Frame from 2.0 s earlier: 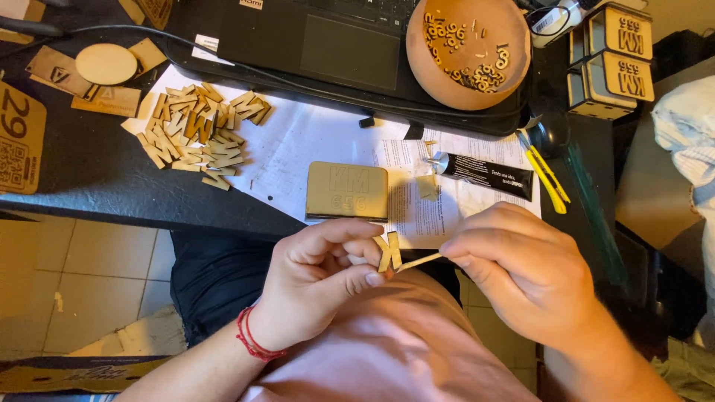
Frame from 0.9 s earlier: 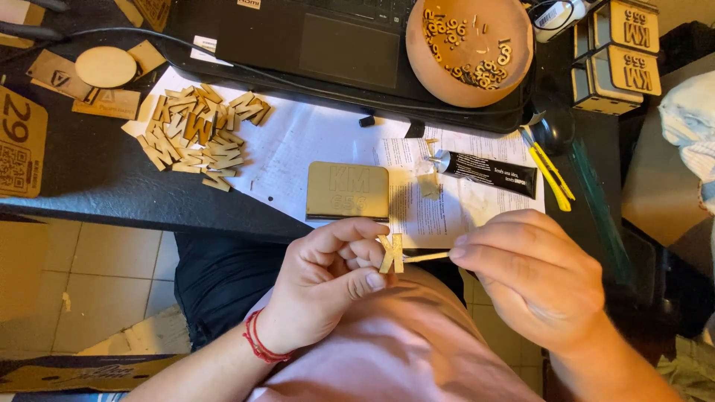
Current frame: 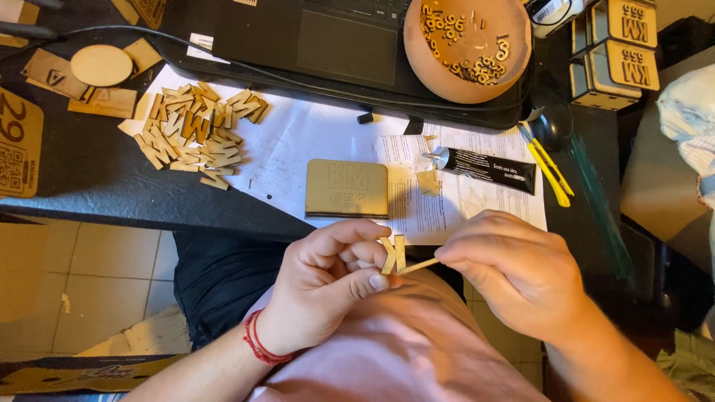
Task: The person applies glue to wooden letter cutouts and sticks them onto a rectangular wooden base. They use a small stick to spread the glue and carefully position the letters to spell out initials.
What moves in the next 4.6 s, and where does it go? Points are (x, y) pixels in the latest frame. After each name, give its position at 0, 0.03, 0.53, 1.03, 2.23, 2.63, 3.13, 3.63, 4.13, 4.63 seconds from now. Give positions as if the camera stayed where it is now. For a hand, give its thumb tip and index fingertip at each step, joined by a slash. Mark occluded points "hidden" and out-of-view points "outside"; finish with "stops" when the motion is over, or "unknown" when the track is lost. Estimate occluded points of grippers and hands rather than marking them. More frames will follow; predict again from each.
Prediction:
wooden letter K: (392, 255) (391, 255) (347, 222) (318, 174) (337, 168) (337, 164) (334, 141) (335, 143) (334, 141) (331, 133)
thin wooden glue stick: (421, 266) (420, 265) hidden hidden (440, 193) (379, 217) (365, 213) (360, 207) (360, 206) (368, 200)
engraved rectangular wooden base: (346, 189) (346, 189) (346, 189) (346, 189) (346, 189) (346, 189) (345, 186) (343, 176) (344, 174) (345, 165)
left hand: (384, 283)/(380, 233) (383, 282)/(380, 233) (341, 249)/(332, 202) (310, 194)/(316, 163) (344, 180)/(347, 151) (342, 181)/(343, 149) (327, 152)/(330, 127) (331, 152)/(333, 145) (331, 151)/(332, 144) (318, 136)/(324, 138)
right hand: (454, 260)/(441, 253) (453, 259)/(440, 252) (563, 233)/(558, 232) (520, 225)/(514, 222) (457, 200)/(452, 198) (400, 207)/(385, 194) (365, 190)/(356, 194) (361, 185)/(353, 192) (361, 186)/(356, 191) (375, 184)/(363, 186)

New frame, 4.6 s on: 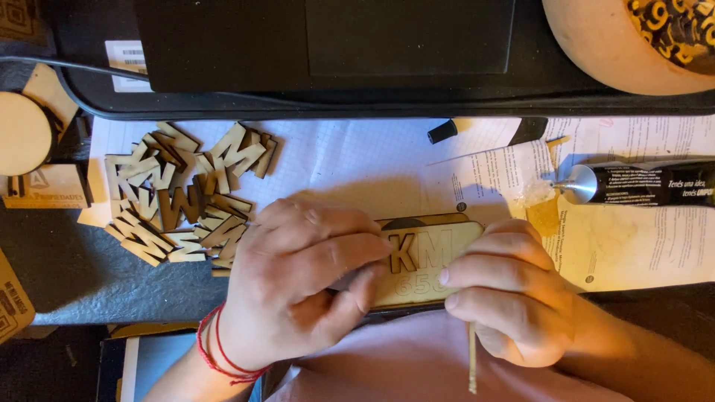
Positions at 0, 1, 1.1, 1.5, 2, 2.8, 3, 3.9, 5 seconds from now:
wooden letter K: (402, 252) (404, 241) (404, 241) (405, 246) (401, 250) (400, 250) (401, 249) (416, 258) (409, 260)
thin wooden glue stick: (471, 355) (446, 341) (446, 342) (431, 291) (414, 231) (411, 227) (411, 226) (602, 262) (507, 252)
engraved rectangular wooden base: (422, 262) (419, 259) (418, 259) (425, 255) (415, 275) (408, 273) (409, 273) (435, 273) (427, 270)
left hand: (380, 267)/(388, 251) (399, 262)/(399, 244) (400, 262)/(400, 246) (396, 271)/(399, 249) (399, 275)/(402, 257) (403, 272)/(403, 251) (403, 270)/(404, 252) (348, 291)/(367, 289) (396, 293)/(398, 240)
right hand: (483, 329)/(454, 299) (452, 312)/(439, 299) (452, 315)/(439, 299) (497, 310)/(471, 291) (416, 260)/(417, 241) (409, 266)/(415, 240) (412, 265)/(415, 241) (586, 287)/(570, 278) (477, 309)/(488, 282)

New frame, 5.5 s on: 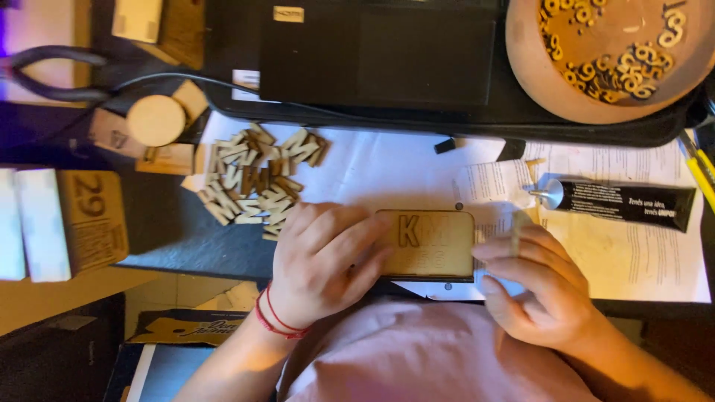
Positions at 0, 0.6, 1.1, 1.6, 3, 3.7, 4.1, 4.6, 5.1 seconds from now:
wooden letter M: hidden hidden hidden hidden hidden hidden (416, 268) outside outside
thin wooden glue stick: (516, 232) (568, 233) (543, 218) (536, 208) (626, 263) (586, 276) (533, 335) (630, 368) (673, 386)
left hand: (387, 248)/(384, 224) (309, 258)/(301, 265) (450, 258)/(466, 225) (506, 225)/(479, 211) (238, 177)/(242, 189) (291, 165)/(288, 140) (385, 278)/(404, 221) outside/(569, 375) outside
right hand: (484, 278)/(490, 264) (576, 260)/(587, 250) (553, 236)/(553, 230) (551, 233)/(545, 232) (633, 284)/(609, 278) (595, 298)/(594, 289) (576, 354)/(577, 345) (704, 394)/outside outside

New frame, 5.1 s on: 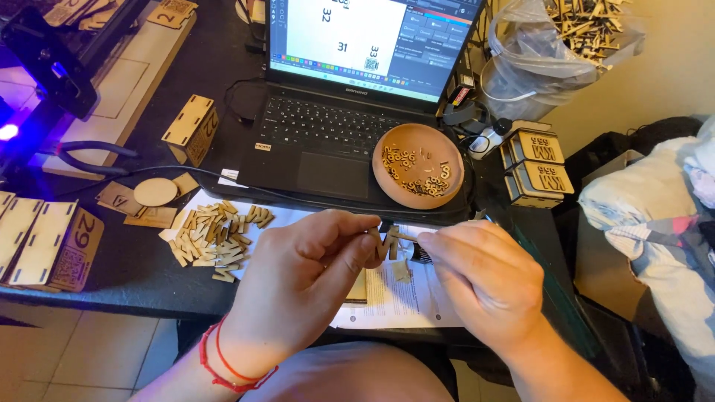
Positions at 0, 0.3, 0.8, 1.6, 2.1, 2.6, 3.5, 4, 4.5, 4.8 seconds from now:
wooden letter M: (385, 242) (386, 245) (397, 244) (402, 246) (403, 256) (412, 259) (410, 262) (410, 265) (410, 261) (408, 258)
thin wooden glue stick: (407, 237) (418, 244) (417, 240) (417, 260) (431, 268) (436, 271) (435, 277) (432, 280) (436, 265) (457, 287)
left hand: (370, 243)/(378, 229) (372, 243)/(380, 226) (380, 240)/(389, 226) (384, 236)/(397, 238) (387, 244)/(401, 240) (396, 248)/(413, 254) (391, 252)/(409, 261) (392, 258)/(408, 258) (391, 251)/(409, 253) (391, 250)/(409, 248)
right hand: (438, 248)/(426, 241) (445, 248)/(433, 244) (445, 245)/(437, 239) (450, 264)/(435, 256) (469, 263)/(449, 258) (471, 269)/(453, 268) (460, 277)/(446, 267) (466, 286)/(450, 276) (466, 275)/(452, 266) (482, 293)/(466, 280)

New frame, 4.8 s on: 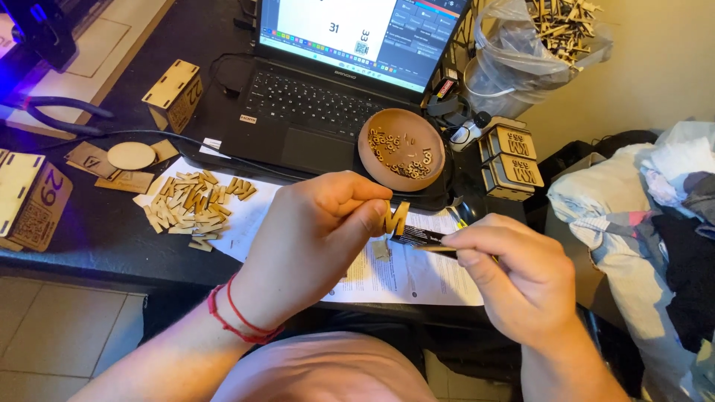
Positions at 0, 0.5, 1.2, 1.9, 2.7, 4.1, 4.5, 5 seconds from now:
wooden letter M: (393, 218) (397, 210) (391, 212) (396, 218) (400, 221) (265, 216) (267, 215) (261, 215)
thin wooden glue stick: (438, 248) (408, 221) (405, 227) (414, 226) (421, 236) (381, 242) stops
left hand: (378, 209)/(394, 210) (377, 209)/(386, 205) (385, 237)/(381, 196) (389, 244)/(384, 205) (391, 250)/(383, 211) (265, 233)/(252, 208) (269, 232)/(254, 205) (261, 234)/(249, 207)
right hand: (461, 252)/(446, 242) (431, 235)/(426, 224) (434, 239)/(419, 232) (433, 239)/(430, 233) (446, 243)/(441, 239) (386, 259)/(385, 251) stops

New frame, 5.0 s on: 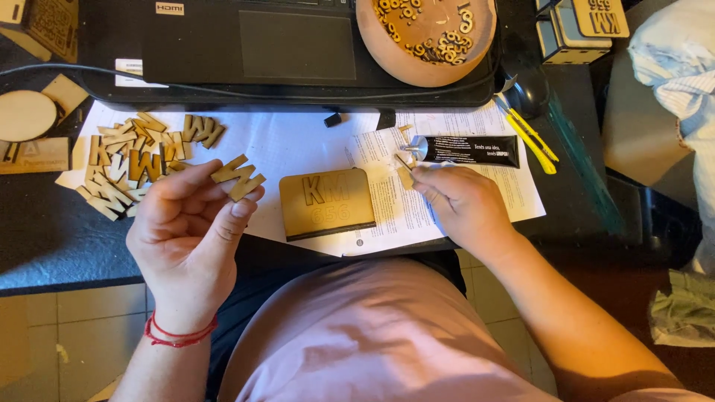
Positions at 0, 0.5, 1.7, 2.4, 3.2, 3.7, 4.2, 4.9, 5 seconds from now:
wooden letter M: (238, 178) (242, 184) (370, 221) (378, 230) (385, 238) (379, 239) (387, 238) (391, 232) (393, 231)
thin wooden glue stick: (404, 164) (410, 165) (405, 232) (426, 241) (414, 248) (413, 236) (406, 260) (426, 249) (416, 262)
left hand: (247, 204)/(214, 169) (251, 212)/(216, 175) (368, 258)/(344, 213) (373, 265)/(347, 224) (377, 270)/(358, 231) (376, 271)/(351, 236) (383, 269)/(358, 238) (389, 270)/(364, 226) (392, 269)/(365, 225)
right hand: (419, 187)/(414, 177) (431, 172)/(418, 172) (438, 240)/(429, 229) (461, 248)/(455, 241) (442, 256)/(432, 242) (436, 249)/(430, 237) (433, 268)/(427, 254) (453, 260)/(448, 248) (443, 268)/(439, 256)

